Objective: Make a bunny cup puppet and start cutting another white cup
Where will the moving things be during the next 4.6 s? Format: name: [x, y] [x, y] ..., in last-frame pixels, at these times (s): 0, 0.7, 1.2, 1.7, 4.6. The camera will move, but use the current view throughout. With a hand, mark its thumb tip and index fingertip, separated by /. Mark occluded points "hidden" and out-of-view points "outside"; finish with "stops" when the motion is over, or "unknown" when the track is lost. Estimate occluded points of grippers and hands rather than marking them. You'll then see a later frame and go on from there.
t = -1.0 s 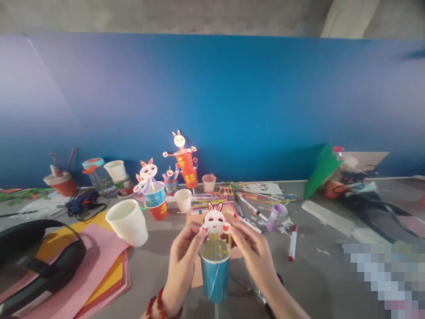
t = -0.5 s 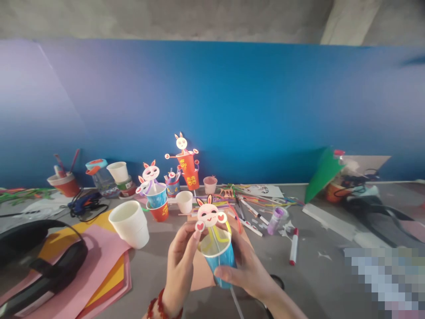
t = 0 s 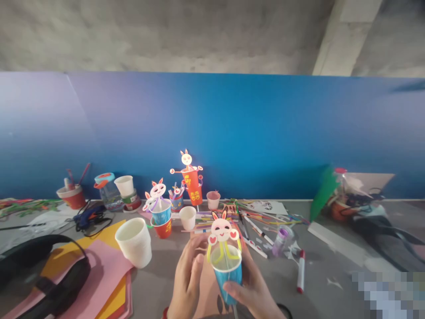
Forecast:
blue bunny cup puppet with yellow arms: [226, 266] [229, 255] [229, 258] [228, 255] [171, 179]
left hand: [200, 255]/[208, 240] [229, 285]/[219, 243] [221, 262]/[224, 240] [233, 277]/[222, 236] [149, 162]/[148, 165]
right hand: [227, 285]/[223, 245] [230, 273]/[224, 241] unknown

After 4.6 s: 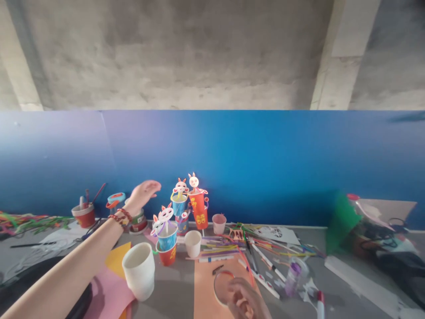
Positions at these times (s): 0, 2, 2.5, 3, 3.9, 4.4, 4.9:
white paper cup: [139, 264] [145, 262] [142, 253] outside [228, 312] outside outside
left hand: [161, 184]/[161, 187] [136, 267]/[142, 266] [130, 259]/[134, 260] [220, 315]/outside outside/[221, 279] outside/[227, 293] outside/[219, 282]

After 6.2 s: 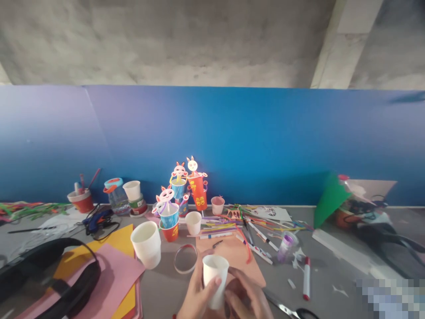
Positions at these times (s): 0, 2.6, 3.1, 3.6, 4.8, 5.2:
white paper cup: [215, 279] [215, 282] [219, 287] [215, 283] [216, 267] [219, 265]
red marker with white barrel: [306, 278] [306, 278] [306, 278] [325, 275] [241, 271] [236, 287]
red marker cap: [307, 261] [307, 261] [307, 261] [317, 254] [232, 257] [224, 280]
left hand: [217, 275]/[213, 252] [209, 264]/[223, 265] [210, 270]/[225, 273] [208, 268]/[220, 269] [218, 277]/[205, 243] [218, 283]/[228, 283]

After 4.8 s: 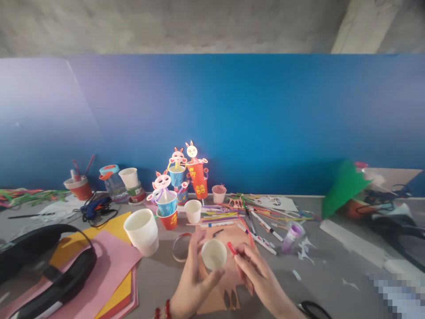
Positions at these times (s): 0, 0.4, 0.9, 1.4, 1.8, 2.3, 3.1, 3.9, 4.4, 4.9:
red marker with white barrel: [242, 263] [235, 282] [226, 285] [230, 283] [248, 261] [234, 303] [270, 248] [240, 258] [243, 261] [238, 255]
red marker cap: [232, 248] [221, 273] [213, 279] [219, 278] [237, 245] [223, 305] [118, 269] [183, 238] stops
left hand: [217, 267]/[202, 232] [216, 274]/[226, 274] [216, 277]/[217, 288] [213, 274]/[218, 274] [221, 270]/[214, 234] [226, 296]/[223, 314] [137, 274]/[147, 266] [222, 272]/[218, 229] [210, 245]/[223, 254] [203, 243]/[219, 256]
right hand: [234, 254]/[233, 263] [229, 280]/[230, 290] [225, 291]/[225, 304] [226, 284]/[225, 293] [241, 254]/[240, 266] [228, 293]/[230, 309] [262, 234]/[257, 252] [234, 254]/[226, 246] [242, 262]/[237, 261] [246, 265]/[241, 263]

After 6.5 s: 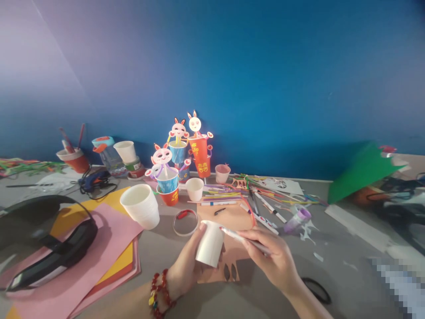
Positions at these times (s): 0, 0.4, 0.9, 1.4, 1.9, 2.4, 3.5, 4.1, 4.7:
red marker with white barrel: [244, 240] [244, 241] [236, 262] [243, 239] [243, 240] [240, 242] [240, 241] [233, 262] [235, 263]
left hand: [205, 222]/[223, 236] [205, 222]/[222, 235] [203, 221]/[220, 237] [203, 221]/[221, 235] [203, 222]/[220, 234] [205, 224]/[219, 237] [208, 227]/[216, 228] [204, 224]/[214, 236] [207, 224]/[215, 236]
right hand: [245, 241]/[237, 239] [245, 242]/[237, 239] [238, 261]/[232, 267] [245, 241]/[238, 237] [244, 240]/[237, 236] [245, 243]/[235, 239] [242, 242]/[230, 235] [234, 260]/[221, 259] [236, 258]/[223, 259]

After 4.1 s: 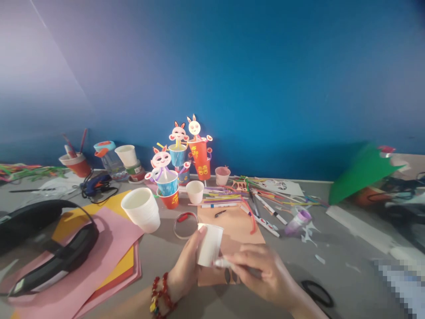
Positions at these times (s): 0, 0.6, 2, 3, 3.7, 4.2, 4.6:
white paper cup: [210, 245] [212, 246] [212, 247] [213, 248] [221, 248] stops
red marker with white barrel: [234, 265] [236, 266] [240, 243] [248, 233] [250, 229] [251, 227] [249, 230]
left hand: [205, 226]/[215, 239] [207, 227]/[216, 238] [211, 228]/[216, 235] [208, 230]/[213, 223] [224, 265]/[221, 228] [188, 220]/[194, 218] [217, 261]/[223, 227]
right hand: [234, 263]/[222, 262] [236, 261]/[224, 262] [242, 245]/[230, 235] [251, 238]/[244, 226] [253, 233]/[248, 219] [254, 232]/[248, 221] [253, 233]/[244, 222]

